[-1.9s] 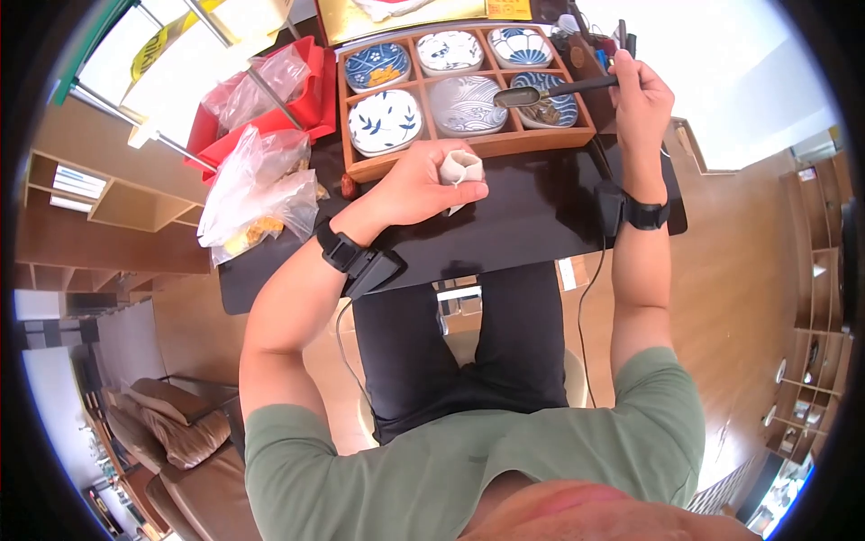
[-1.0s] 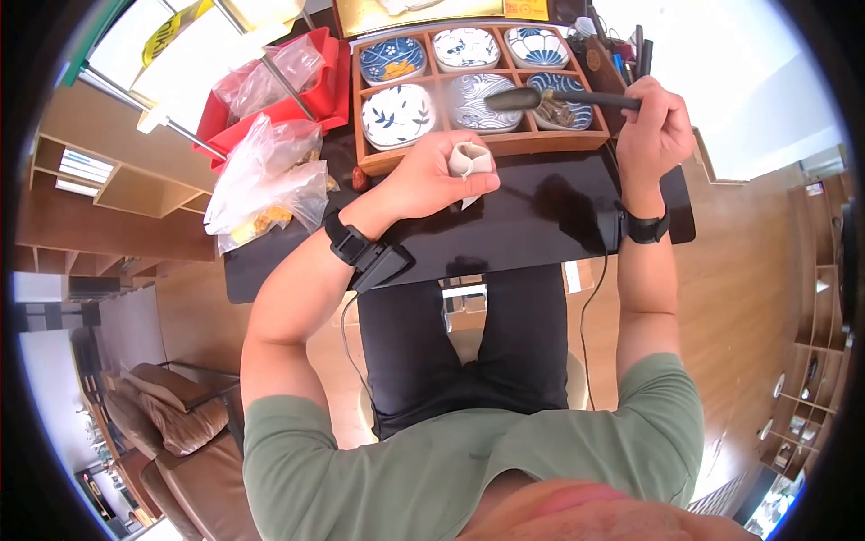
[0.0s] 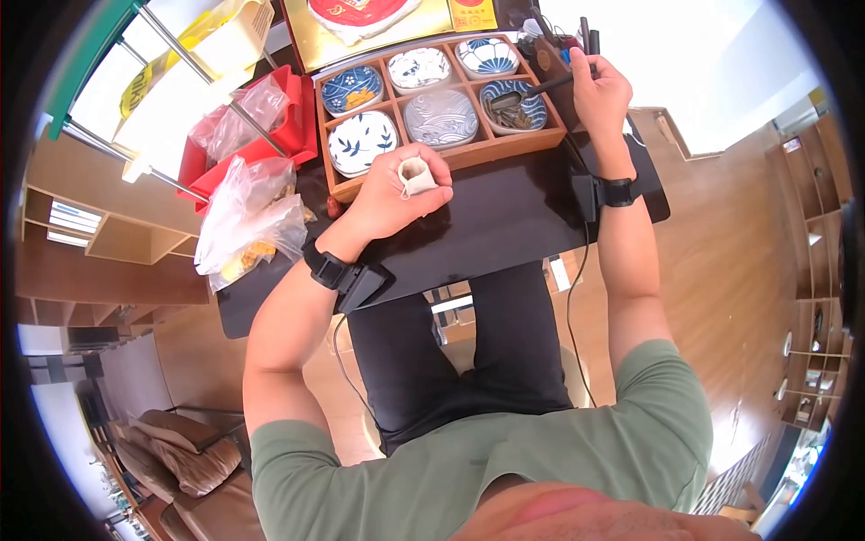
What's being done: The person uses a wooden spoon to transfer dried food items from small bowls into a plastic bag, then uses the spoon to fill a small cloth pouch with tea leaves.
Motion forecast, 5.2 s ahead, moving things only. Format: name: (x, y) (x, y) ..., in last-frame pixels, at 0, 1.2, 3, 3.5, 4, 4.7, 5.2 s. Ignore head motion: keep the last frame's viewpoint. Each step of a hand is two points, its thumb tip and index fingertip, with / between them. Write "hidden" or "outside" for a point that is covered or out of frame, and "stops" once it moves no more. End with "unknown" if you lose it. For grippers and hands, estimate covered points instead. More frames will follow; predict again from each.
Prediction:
right hand: (572, 50)/(575, 62) (574, 50)/(576, 66) (592, 48)/(588, 63) (578, 50)/(579, 67) stops

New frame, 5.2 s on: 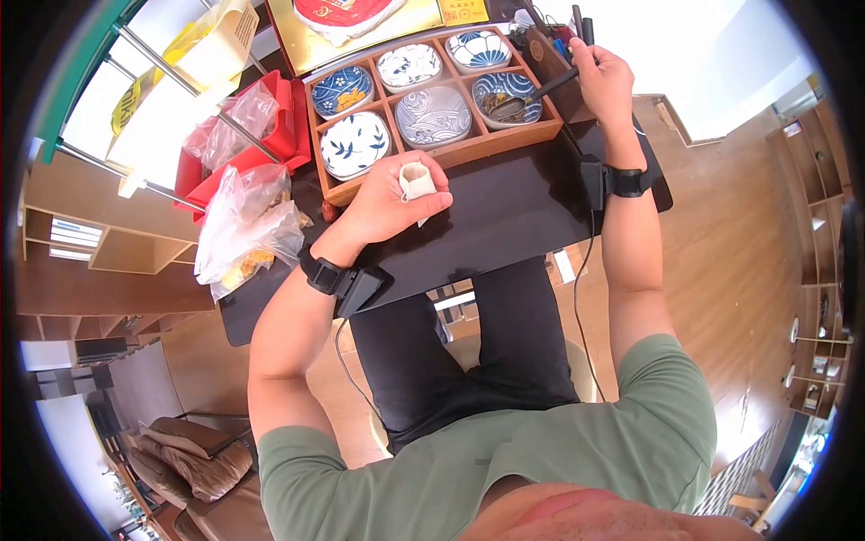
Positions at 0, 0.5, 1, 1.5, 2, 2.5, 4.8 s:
dark wooden tea spoon: (542, 91) (533, 80) (473, 121) (549, 51) (544, 72) (543, 72) (536, 74)
right hand: (571, 40)/(575, 58) (585, 33)/(574, 53) (522, 55)/(522, 64) (606, 9)/(593, 20) (563, 25)/(569, 33) (561, 23)/(572, 36) (554, 32)/(564, 49)

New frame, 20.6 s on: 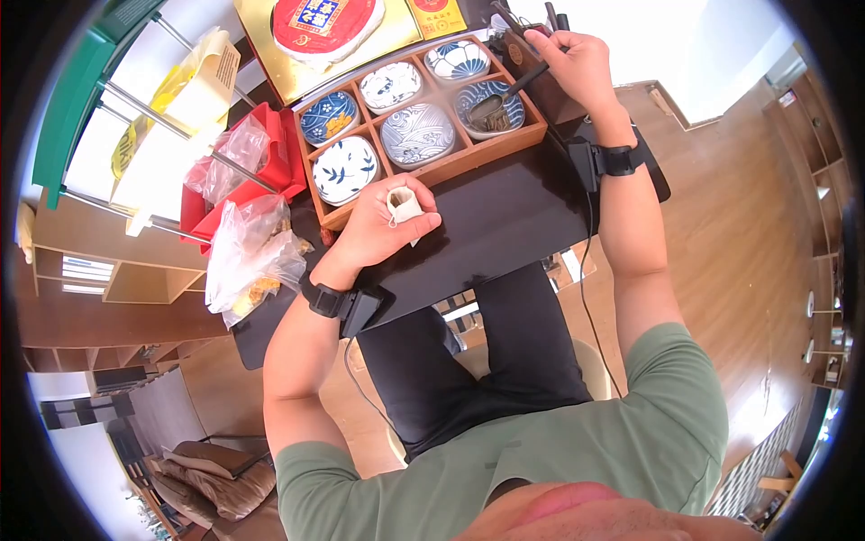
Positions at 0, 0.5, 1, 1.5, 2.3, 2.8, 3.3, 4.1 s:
dark wooden tea spoon: (518, 85) (512, 88) (514, 89) (528, 82) (525, 111) (522, 108) (516, 102) (447, 149)
right hand: (525, 38)/(543, 54) (521, 44)/(543, 57) (521, 60)/(540, 64) (539, 72)/(550, 68) (543, 90)/(552, 98) (545, 89)/(553, 98) (557, 74)/(560, 84) (477, 121)/(481, 114)

